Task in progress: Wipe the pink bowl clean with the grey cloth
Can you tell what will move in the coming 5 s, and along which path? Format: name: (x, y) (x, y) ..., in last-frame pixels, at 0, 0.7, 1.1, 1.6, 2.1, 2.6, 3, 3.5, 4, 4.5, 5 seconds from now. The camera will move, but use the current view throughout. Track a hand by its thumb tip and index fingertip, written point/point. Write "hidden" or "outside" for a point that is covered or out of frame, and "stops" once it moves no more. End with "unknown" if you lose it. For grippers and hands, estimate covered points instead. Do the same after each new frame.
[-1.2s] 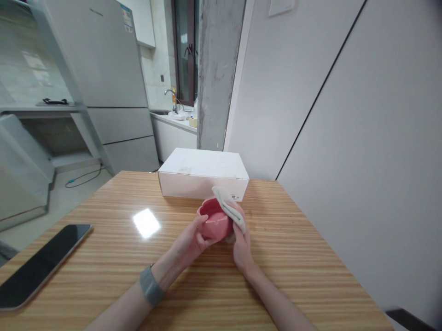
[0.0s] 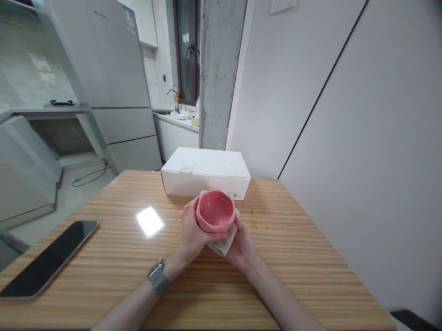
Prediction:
pink bowl: (215, 212) (216, 216) (222, 222) (260, 220) (286, 217) stops
grey cloth: (225, 238) (240, 234) (279, 263) (295, 269) (311, 267) stops
left hand: (224, 234)/(201, 196) (225, 236)/(206, 198) (229, 241)/(215, 206) (269, 241)/(255, 205) (291, 235)/(283, 206) (286, 222)/(267, 191) (225, 240)/(224, 246) (203, 264)/(201, 272) stops
right hand: (232, 211)/(213, 211) (247, 218)/(229, 215) (291, 234)/(271, 245) (306, 255)/(306, 260) (316, 251)/(319, 249) (317, 239)/(319, 241) (234, 244)/(233, 251) (219, 270)/(217, 278) stops

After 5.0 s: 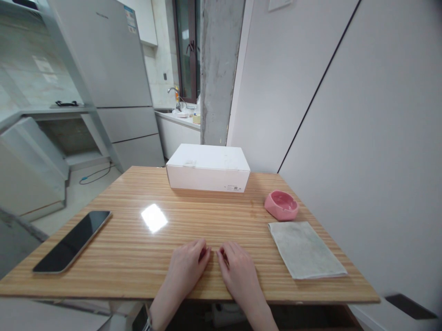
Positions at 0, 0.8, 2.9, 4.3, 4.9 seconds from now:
pink bowl: (282, 206) (282, 206) (174, 192) stops
grey cloth: (305, 248) (305, 248) (299, 249) hidden (139, 252)
left hand: (206, 248)/(204, 256) (206, 248)/(205, 255) (186, 192)/(162, 178) unknown
right hand: (221, 252)/(220, 261) (222, 251)/(221, 261) (310, 231)/(317, 227) (250, 242)/(247, 246) (235, 246)/(236, 256)

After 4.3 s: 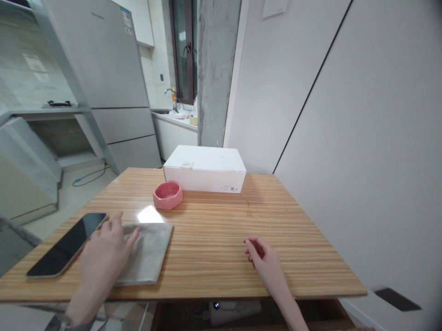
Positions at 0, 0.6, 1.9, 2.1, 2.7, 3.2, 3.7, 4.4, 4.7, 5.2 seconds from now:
pink bowl: (168, 196) (168, 196) (168, 196) (168, 196) (168, 196) (168, 196) (168, 196) (168, 196) (169, 194) (189, 196)
right hand: (245, 240)/(243, 245) (232, 245)/(232, 255) stops

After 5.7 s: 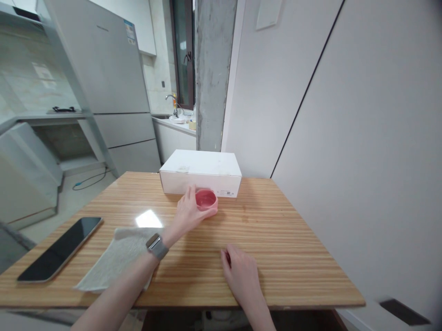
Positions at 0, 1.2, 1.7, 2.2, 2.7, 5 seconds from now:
pink bowl: (204, 202) (203, 203) (205, 203) (209, 209) (218, 213) (202, 217)
grey cloth: (126, 257) (229, 272) (251, 242) (222, 195) (231, 197) (215, 215)
left hand: (213, 209)/(198, 187) (260, 306)/(261, 288) (213, 211)/(200, 186) (213, 211)/(203, 190) (206, 200)/(218, 202) (205, 198)/(210, 195)

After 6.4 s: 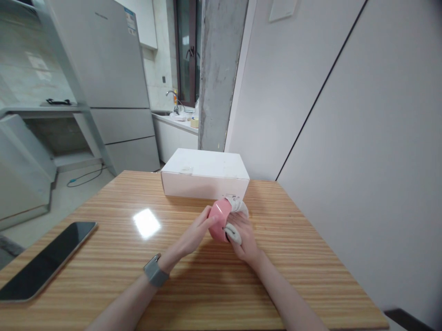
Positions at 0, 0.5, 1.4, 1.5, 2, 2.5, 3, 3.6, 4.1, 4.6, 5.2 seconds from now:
pink bowl: (221, 220) (215, 234) (214, 227) (218, 225) (210, 230) (226, 217) (212, 234) (212, 228) (225, 219) (213, 233) (221, 223)
grey cloth: (235, 215) (229, 226) (228, 223) (233, 220) (225, 228) (241, 214) (227, 227) (228, 229) (240, 217) (228, 229) (237, 221)
left hand: (218, 213)/(224, 208) (217, 211)/(224, 210) (216, 207)/(224, 206) (217, 210)/(226, 207) (212, 205)/(220, 213) (225, 225)/(227, 208) (216, 209)/(226, 213) (212, 206)/(217, 216) (222, 217)/(225, 210) (217, 210)/(225, 215) (223, 227)/(225, 214)
right hand: (228, 236)/(217, 227) (225, 248)/(214, 238) (224, 246)/(214, 234) (226, 237)/(217, 233) (218, 254)/(208, 233) (238, 224)/(226, 224) (221, 249)/(211, 239) (222, 256)/(212, 234) (235, 226)/(228, 233) (221, 251)/(211, 240) (230, 233)/(226, 240)

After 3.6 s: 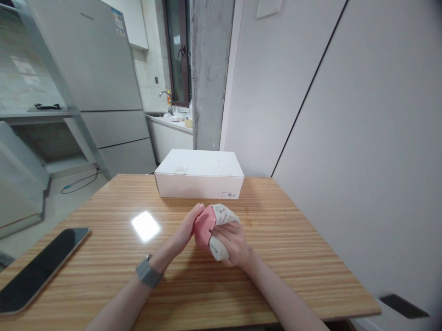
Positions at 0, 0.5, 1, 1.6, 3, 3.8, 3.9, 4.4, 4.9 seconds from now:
pink bowl: (207, 227) (219, 217) (208, 232) (216, 221) (207, 234) (209, 230) (210, 231) (219, 218) (210, 214)
grey cloth: (222, 227) (234, 214) (222, 226) (231, 219) (223, 229) (225, 225) (225, 225) (234, 211) (253, 200)
left hand: (206, 205)/(211, 215) (216, 215)/(219, 209) (211, 209)/(220, 214) (217, 225)/(220, 212) (211, 207)/(223, 214) (209, 207)/(219, 212) (213, 210)/(220, 212) (228, 233)/(223, 213) (209, 208)/(210, 211)
right hand: (216, 254)/(206, 233) (229, 224)/(222, 231) (215, 249)/(206, 239) (225, 231)/(221, 238) (216, 250)/(210, 243) (220, 245)/(210, 237) (219, 244)/(209, 237) (231, 209)/(227, 214) (264, 196)/(257, 192)

